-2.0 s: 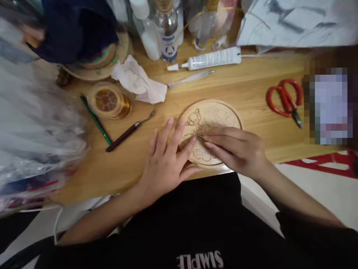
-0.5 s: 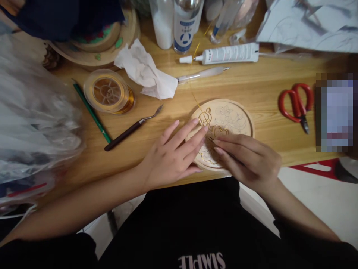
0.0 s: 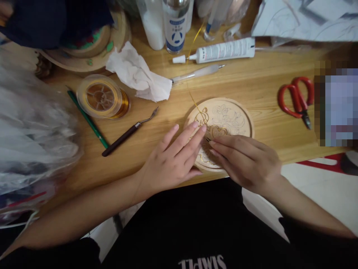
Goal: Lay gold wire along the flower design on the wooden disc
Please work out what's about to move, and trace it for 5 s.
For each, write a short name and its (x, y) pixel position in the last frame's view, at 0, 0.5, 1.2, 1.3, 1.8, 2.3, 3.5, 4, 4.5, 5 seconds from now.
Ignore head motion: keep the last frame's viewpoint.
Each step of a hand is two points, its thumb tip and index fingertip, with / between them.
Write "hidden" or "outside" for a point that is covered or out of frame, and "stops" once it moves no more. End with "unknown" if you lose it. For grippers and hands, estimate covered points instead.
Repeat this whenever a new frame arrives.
black tweezers: (223, 152) (221, 151) (211, 149) (218, 139) (221, 131) (220, 133) (225, 161) (221, 158) (219, 156) (218, 152)
gold wire strand: (197, 107) (202, 100) (208, 99) (209, 99) (213, 99) (224, 93) (227, 105) (227, 106) (227, 105) (223, 103)
right hand: (212, 151)/(210, 148) (212, 152)/(209, 149) (208, 159)/(201, 151) (209, 142)/(202, 138) (211, 132)/(207, 130) (211, 133)/(210, 133) (213, 155)/(208, 148) (216, 152)/(206, 150) (213, 154)/(206, 150) (215, 158)/(205, 154)

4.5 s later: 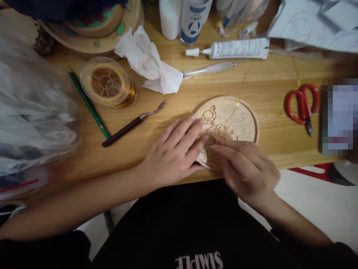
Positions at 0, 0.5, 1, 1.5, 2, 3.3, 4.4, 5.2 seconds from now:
black tweezers: (225, 155) (225, 151) (227, 152) (230, 153) (245, 145) (236, 134) (238, 133) (241, 135)
gold wire strand: (238, 104) (234, 102) (233, 100) (233, 100) (234, 102) (231, 100) (227, 99) (235, 93)
right hand: (218, 153)/(213, 148) (222, 157)/(211, 152) (225, 154)/(215, 152) (224, 152)/(219, 148) (244, 151)/(236, 149) (236, 142)/(222, 141) (230, 139)/(222, 136) (230, 141)/(225, 139)

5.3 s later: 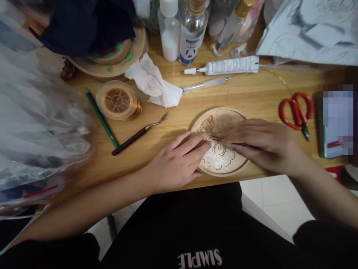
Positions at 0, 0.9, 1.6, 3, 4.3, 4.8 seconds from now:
black tweezers: (236, 143) (234, 155) (233, 154) (233, 154) (227, 160) (224, 159)
gold wire strand: (228, 105) (237, 115) (236, 116) (241, 118) (250, 125) (251, 126)
right hand: (227, 148)/(222, 146) (223, 149)/(220, 148) (222, 152)/(218, 150) (223, 150)/(220, 148) (219, 151)/(217, 151) (220, 152)/(216, 152)

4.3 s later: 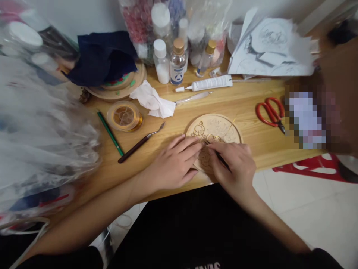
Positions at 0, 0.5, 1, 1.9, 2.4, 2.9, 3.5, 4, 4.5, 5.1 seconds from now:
black tweezers: (218, 155) (216, 155) (216, 154) (222, 154) (219, 156) (243, 163) (251, 168) (230, 146) (229, 150) (241, 148)
gold wire strand: (232, 124) (232, 125) (232, 126) (229, 125) (228, 126) (228, 125) (221, 125) (221, 125) (240, 127) (228, 127)
right hand: (211, 148)/(209, 149) (212, 150)/(208, 150) (211, 151)/(207, 150) (215, 148)/(212, 147) (212, 150)/(210, 150) (230, 158)/(236, 152) (238, 164)/(246, 153) (224, 145)/(218, 144) (219, 149)/(216, 146) (226, 145)/(230, 129)

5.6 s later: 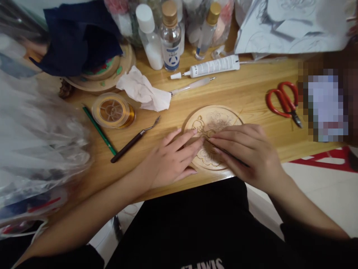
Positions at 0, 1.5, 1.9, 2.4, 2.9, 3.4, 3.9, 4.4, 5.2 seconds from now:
black tweezers: (228, 152) (222, 130) (233, 141) (232, 143) (231, 144) (232, 144) (230, 148) (228, 150) (278, 155)
gold wire strand: (240, 114) (233, 102) (234, 110) (236, 113) (234, 113) (235, 114) (238, 117) (237, 117) (249, 123)
left hand: (199, 169)/(201, 148) (196, 162)/(201, 150) (197, 165)/(200, 149) (196, 163)/(199, 149) (196, 164)/(200, 149) (197, 162)/(200, 149) (196, 161)/(200, 150) (195, 162)/(202, 147) (195, 153)/(200, 135)
right hand: (215, 150)/(209, 144) (223, 135)/(208, 137) (222, 145)/(213, 139) (218, 145)/(213, 139) (219, 146)/(213, 140) (217, 144)/(212, 138) (217, 145)/(211, 140) (216, 148)/(209, 141) (257, 150)/(262, 136)

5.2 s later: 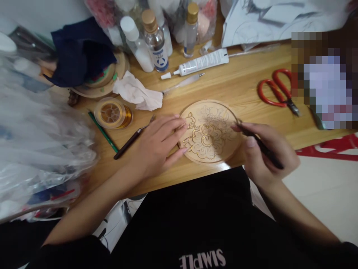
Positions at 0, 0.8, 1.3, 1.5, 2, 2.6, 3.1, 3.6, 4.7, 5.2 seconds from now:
black tweezers: (260, 143) (219, 139) (218, 143) (218, 143) (217, 141) (228, 145) (210, 148) (201, 146) (212, 149) (212, 150)
gold wire strand: (232, 114) (229, 109) (234, 111) (235, 111) (233, 111) (232, 109) (224, 108) (215, 111) (215, 117) (216, 117)
left hand: (186, 147)/(190, 129) (191, 150)/(196, 136) (190, 149)/(196, 136) (191, 149)/(196, 135) (192, 160)/(193, 144) (193, 161)/(196, 142) (193, 160)/(192, 143) (191, 153)/(193, 143) stops
right hand: (243, 140)/(242, 126) (209, 137)/(205, 133) (209, 139)/(207, 137) (210, 139)/(207, 137) (210, 137)/(206, 135) (212, 142)/(206, 133) (199, 139)/(203, 132) (195, 138)/(194, 132) (203, 141)/(200, 139) (205, 142)/(203, 140)

